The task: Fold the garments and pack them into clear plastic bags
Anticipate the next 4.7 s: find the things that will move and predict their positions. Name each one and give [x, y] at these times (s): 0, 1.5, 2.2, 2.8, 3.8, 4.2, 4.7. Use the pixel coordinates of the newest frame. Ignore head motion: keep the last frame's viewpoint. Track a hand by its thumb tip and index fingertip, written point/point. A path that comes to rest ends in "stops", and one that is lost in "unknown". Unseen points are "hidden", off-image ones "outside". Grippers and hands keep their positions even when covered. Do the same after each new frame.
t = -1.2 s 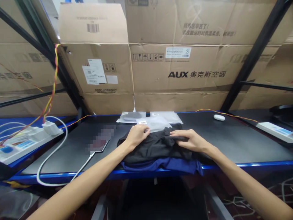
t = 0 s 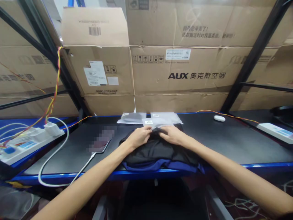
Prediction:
left hand: [149, 134]/[153, 134] [148, 133]/[152, 135] [145, 133]/[149, 134] [145, 134]/[148, 136] [140, 129]/[144, 130] [150, 134]/[153, 132] [155, 134]/[157, 134]
right hand: [160, 134]/[155, 131] [160, 133]/[154, 129] [161, 141]/[155, 134] [159, 142]/[156, 133] [175, 135]/[168, 131] [169, 137]/[163, 136] [168, 138]/[164, 137]

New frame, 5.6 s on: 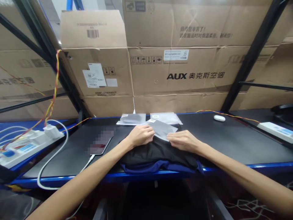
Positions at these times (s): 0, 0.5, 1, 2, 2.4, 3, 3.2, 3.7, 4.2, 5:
folded black garment: [161, 129] [160, 130] [162, 130] [132, 116] stops
clear plastic bag: [160, 130] [159, 130] [161, 130] [131, 116] stops
left hand: [153, 135]/[152, 137] [138, 131]/[139, 133] [152, 132]/[160, 126] [142, 128]/[145, 120] [150, 144]/[153, 132] [151, 144]/[153, 132] [149, 132]/[151, 129] [147, 130]/[150, 126] [145, 125]/[145, 126] [143, 137]/[146, 135]
right hand: [171, 142]/[166, 142] [177, 141]/[173, 142] [175, 138]/[171, 137] [168, 141]/[164, 137] [164, 147]/[159, 134] [165, 145]/[159, 134] [167, 134]/[163, 132] [177, 126]/[175, 126] [179, 126]/[176, 127] [180, 140]/[177, 139]

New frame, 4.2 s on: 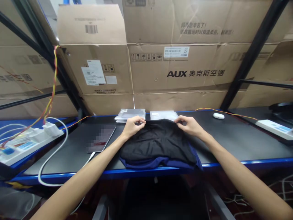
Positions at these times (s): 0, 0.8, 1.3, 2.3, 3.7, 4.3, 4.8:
black garment: [157, 141] [157, 143] [156, 144] [152, 138] [165, 138] [164, 137] [177, 137]
left hand: [145, 123]/[145, 124] [143, 134]/[146, 133] [135, 155]/[136, 154] [130, 137]/[119, 144] [160, 138]/[161, 136] [152, 135]/[148, 134] [186, 150]/[183, 136]
right hand: [178, 124]/[175, 124] [180, 137]/[176, 136] [189, 158]/[185, 157] [166, 141]/[163, 136] [178, 139]/[173, 132] [179, 139]/[175, 132] [197, 141]/[193, 136]

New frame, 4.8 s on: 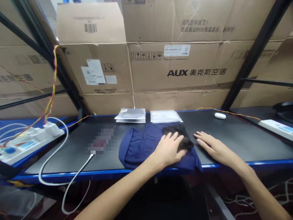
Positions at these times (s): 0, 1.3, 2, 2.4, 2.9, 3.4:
black garment: [178, 137] [174, 139] [174, 139] [173, 138] [173, 138] [166, 134]
clear plastic bag: [166, 116] [166, 116] [163, 117] [156, 122] [154, 123] [156, 124]
left hand: [186, 150]/[184, 136] [158, 128]/[159, 124] [155, 126]/[159, 122] [148, 132]/[156, 130] [149, 130]/[149, 133] [151, 132]/[154, 126]
right hand: [198, 141]/[193, 136] [176, 145]/[168, 136] [177, 148]/[168, 135] [179, 150]/[167, 137] [178, 141]/[170, 135] [171, 138]/[164, 132]

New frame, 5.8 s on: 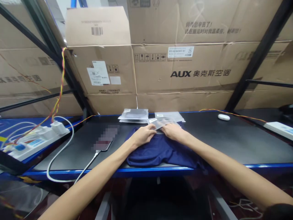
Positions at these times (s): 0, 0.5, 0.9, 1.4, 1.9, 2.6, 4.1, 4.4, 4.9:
black garment: [162, 125] [162, 125] [162, 123] [161, 125] [161, 126] [164, 129] [140, 109] [137, 110] [135, 110]
clear plastic bag: [163, 124] [163, 124] [162, 125] [161, 126] [161, 127] [164, 129] [138, 109] [136, 111] [134, 110]
left hand: [154, 134]/[157, 135] [154, 133]/[157, 135] [150, 130]/[152, 130] [144, 128]/[148, 128] [165, 140]/[165, 137] [159, 136]/[158, 136] [132, 114]/[137, 108] [134, 117]/[136, 110] [145, 120]/[147, 114]
right hand: [162, 129]/[157, 126] [165, 129]/[159, 123] [171, 136]/[164, 133] [177, 133]/[172, 132] [173, 139]/[169, 139] [177, 140]/[172, 140] [179, 140]/[173, 137] [178, 141]/[172, 138] [176, 142]/[170, 135]

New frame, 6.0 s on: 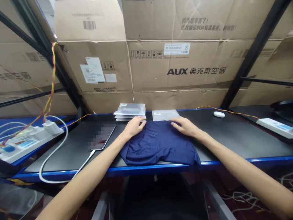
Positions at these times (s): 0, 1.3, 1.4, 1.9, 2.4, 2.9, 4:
navy blue garment: [158, 143] [157, 145] [157, 144] [157, 144] [157, 136] stops
left hand: [146, 122]/[147, 120] [143, 136]/[148, 133] [144, 137]/[148, 133] [134, 162]/[137, 158] [136, 130]/[136, 131] [132, 130]/[127, 129] [143, 121]/[144, 117]
right hand: [172, 124]/[168, 121] [184, 137]/[178, 134] [184, 137]/[179, 133] [195, 162]/[186, 154] [185, 132]/[186, 132] [182, 132]/[184, 130] [172, 139]/[168, 133]

